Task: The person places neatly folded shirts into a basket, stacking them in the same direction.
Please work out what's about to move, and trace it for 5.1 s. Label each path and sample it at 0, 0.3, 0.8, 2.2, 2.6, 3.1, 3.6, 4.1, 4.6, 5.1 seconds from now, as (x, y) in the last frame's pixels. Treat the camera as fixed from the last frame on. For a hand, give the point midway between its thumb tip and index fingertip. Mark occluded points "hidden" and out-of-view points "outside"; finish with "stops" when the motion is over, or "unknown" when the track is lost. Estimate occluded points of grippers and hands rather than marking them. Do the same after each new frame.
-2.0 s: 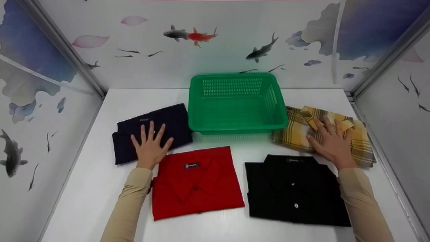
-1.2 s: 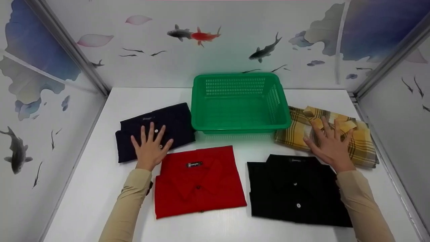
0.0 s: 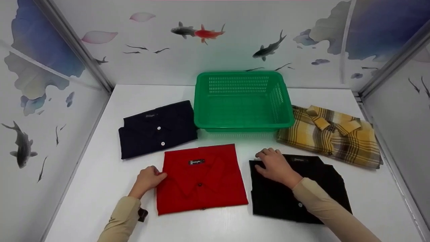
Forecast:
red folded shirt: (201, 179) (201, 179) (202, 178) (214, 165) (220, 151) (233, 129) (247, 107) (249, 92) (246, 99) (244, 102)
left hand: (166, 176) (168, 177) (172, 174) (187, 159) (192, 147) (200, 130) (212, 110) (215, 95) (216, 103) (213, 108)
right hand: (259, 162) (247, 171) (239, 169) (254, 160) (260, 149) (274, 125) (292, 102) (293, 86) (286, 96) (282, 100)

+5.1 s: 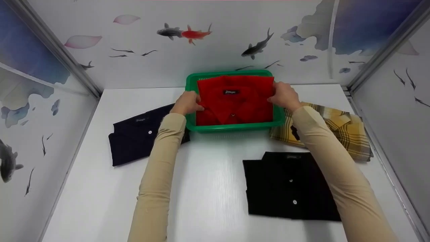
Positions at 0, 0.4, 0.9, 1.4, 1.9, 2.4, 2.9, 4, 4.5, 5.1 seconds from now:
black folded shirt: (294, 187) (294, 187) (294, 187) (294, 187) (294, 187) (294, 187) (294, 187) (281, 179) (260, 174) (246, 166)
left hand: (204, 109) (205, 108) (198, 105) (193, 122) (215, 149) (242, 172) (252, 180) (245, 175) (226, 169) (211, 164)
right hand: (272, 98) (275, 101) (281, 105) (294, 120) (311, 144) (329, 168) (334, 179) (316, 169) (296, 162) (285, 153)

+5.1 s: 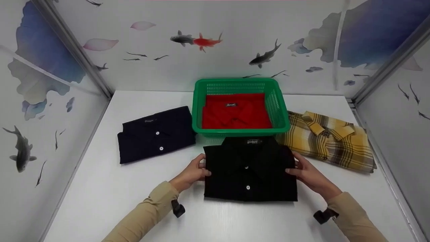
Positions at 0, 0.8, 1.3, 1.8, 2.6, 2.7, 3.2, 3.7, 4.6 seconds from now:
black folded shirt: (249, 171) (246, 139) (245, 117) (244, 102) (238, 112) stops
left hand: (215, 166) (206, 135) (206, 112) (207, 97) (198, 105) (194, 107) (174, 119) (146, 143) (129, 150)
right hand: (288, 160) (285, 133) (284, 111) (280, 94) (287, 104) (289, 106) (296, 122) (287, 148) (242, 156)

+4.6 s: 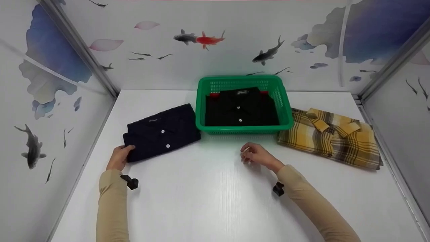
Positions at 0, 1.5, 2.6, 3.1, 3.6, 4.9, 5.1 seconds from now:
navy folded shirt: (163, 132) (157, 145) (159, 151) (158, 155) (158, 152) (195, 124) (204, 119)
left hand: (134, 148) (132, 160) (133, 160) (133, 160) (136, 159) (167, 124) (175, 118)
right hand: (245, 153) (204, 141) (195, 144) (192, 147) (187, 144) (235, 117) (245, 112)

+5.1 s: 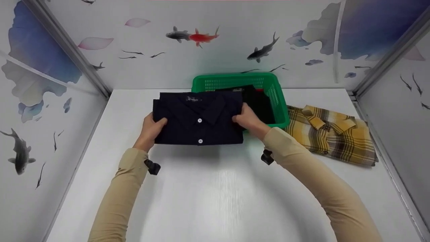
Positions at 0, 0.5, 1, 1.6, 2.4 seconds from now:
navy folded shirt: (199, 119) (223, 105) (240, 102) (240, 102) (236, 109)
left hand: (169, 118) (190, 104) (207, 100) (210, 101) (194, 106)
right hand: (240, 111) (266, 97) (280, 95) (279, 94) (299, 103)

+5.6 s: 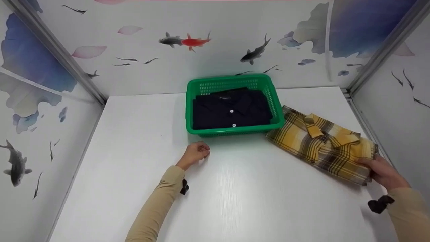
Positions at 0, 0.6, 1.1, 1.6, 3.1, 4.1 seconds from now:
yellow plaid folded shirt: (321, 145) (321, 152) (321, 156) (319, 164) (283, 158) (245, 162)
left hand: (213, 151) (255, 147) (270, 146) (274, 150) (241, 155) (201, 161)

